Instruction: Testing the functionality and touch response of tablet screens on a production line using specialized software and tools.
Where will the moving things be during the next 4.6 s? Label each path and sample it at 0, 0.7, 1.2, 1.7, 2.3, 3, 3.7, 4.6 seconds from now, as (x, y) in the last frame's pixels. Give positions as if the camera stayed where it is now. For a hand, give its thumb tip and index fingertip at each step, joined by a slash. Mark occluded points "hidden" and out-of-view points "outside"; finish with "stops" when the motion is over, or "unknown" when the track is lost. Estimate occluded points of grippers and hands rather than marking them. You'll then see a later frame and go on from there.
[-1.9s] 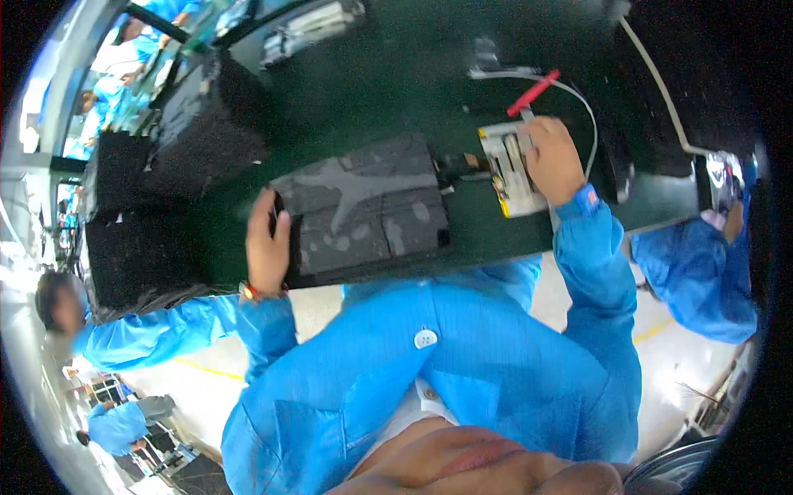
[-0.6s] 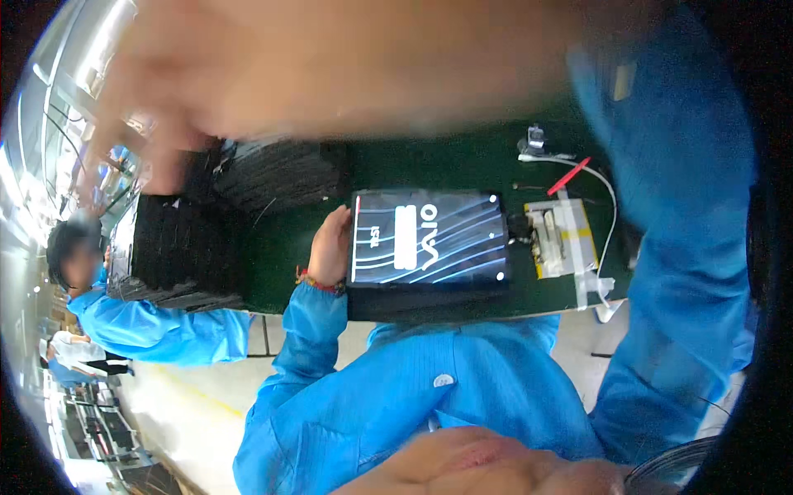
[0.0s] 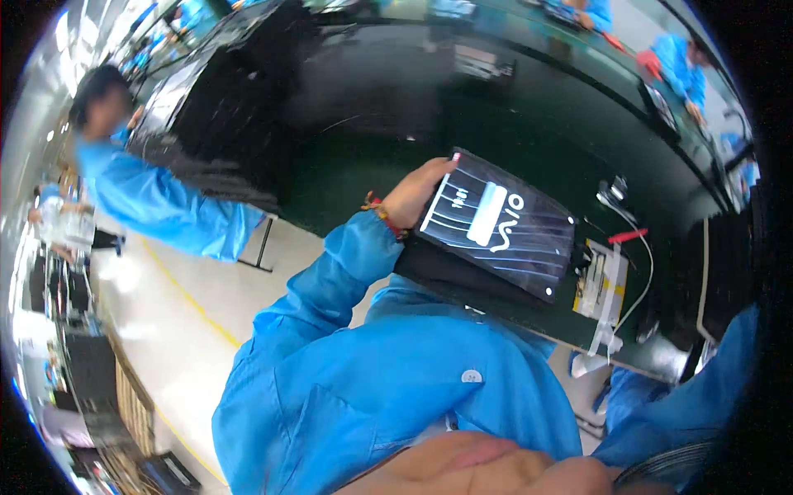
black touchscreen tablet: (498, 224) (529, 230) (504, 217) (523, 228) (523, 219) (520, 225) (529, 222) (519, 230)
left hand: (449, 159)/(459, 165) (483, 146)/(506, 171) (464, 140)/(487, 161) (467, 143)/(488, 163) (465, 142)/(492, 164) (459, 136)/(489, 160) (475, 171)/(491, 167) (461, 136)/(491, 158)
right hand: (519, 381)/(475, 328) (578, 283)/(594, 259) (513, 285)/(530, 263) (494, 291)/(501, 290) (541, 255)/(545, 250) (570, 170)/(567, 154) (477, 215)/(470, 200) (599, 140)/(560, 154)

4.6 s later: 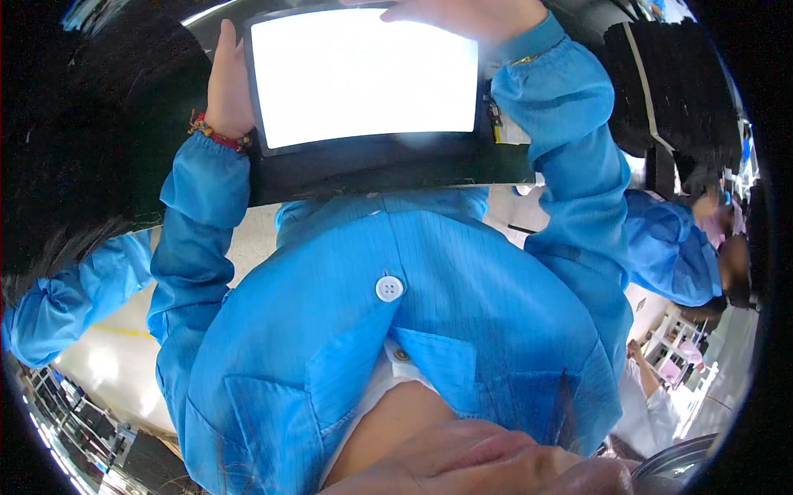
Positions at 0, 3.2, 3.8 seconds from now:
clear protective film: hidden (432, 103) (471, 127)
left hand: (231, 22)/(289, 21) (271, 34)/(288, 30) (235, 19)/(296, 18)
right hand: outside (495, 59)/(494, 54) (537, 123)/(540, 113)

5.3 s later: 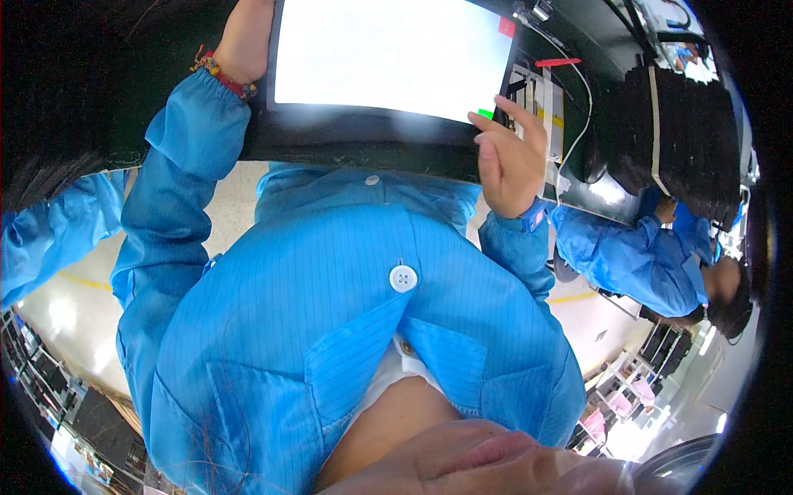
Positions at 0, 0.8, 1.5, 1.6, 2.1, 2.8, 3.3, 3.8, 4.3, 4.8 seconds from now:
black touchscreen tablet: (392, 52) (394, 49) (367, 43) (364, 41) (346, 43) (341, 44) (342, 35) hidden hidden hidden
right hand: (481, 140)/(479, 133) (464, 109)/(465, 100) (508, 53)/(508, 40) (503, 61)/(504, 47) (487, 70)/(490, 56) (480, 73)/(480, 60) (467, 63)/(468, 50) (676, 429)/(685, 426) outside (618, 488)/(614, 487)

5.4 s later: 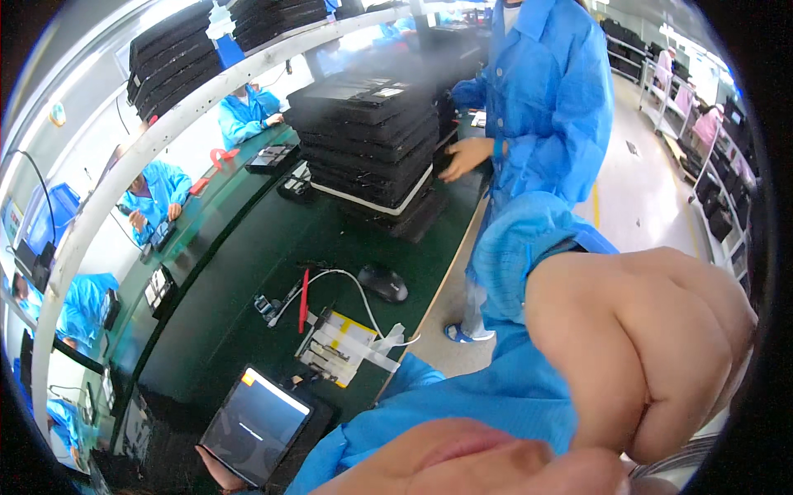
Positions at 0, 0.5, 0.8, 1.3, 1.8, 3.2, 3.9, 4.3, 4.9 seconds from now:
right hand: (668, 396)/(666, 390) (656, 420)/(676, 399) (497, 218)/(519, 200) (468, 200)/(462, 180) (425, 234)/(436, 212) (418, 271)/(428, 252) (420, 278)/(423, 262) (420, 278)/(423, 261) (411, 270)/(406, 258)

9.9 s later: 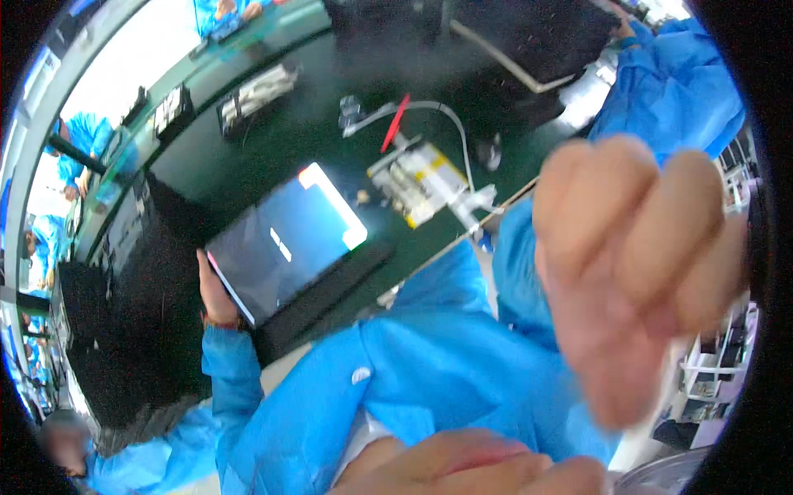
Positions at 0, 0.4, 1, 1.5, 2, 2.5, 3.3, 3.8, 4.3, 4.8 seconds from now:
black touchscreen tablet: (285, 243) (289, 243) (287, 240) (288, 240) (289, 241) (288, 242) (290, 240) (294, 248) (303, 243) (303, 243)
small black USB adapter: hidden (381, 169) (368, 182) (368, 189) (371, 162) hidden hidden hidden hidden hidden
left hand: (202, 250)/(231, 238) (204, 246)/(233, 235) (203, 248)/(231, 237) (205, 247)/(236, 236) (204, 249)/(235, 239) (202, 249)/(231, 238) (203, 244)/(232, 235) (205, 240)/(236, 262) (219, 243)/(217, 242) (234, 110)/(240, 112)
right hand: (589, 371)/(661, 317) (383, 176)/(377, 162) (365, 194)/(358, 182) (365, 201)/(358, 187) (361, 181)/(360, 164) (363, 187)/(358, 183) (363, 190)/(358, 184) (482, 130)/(482, 115) (478, 138)/(479, 120) (379, 27)/(374, 40)

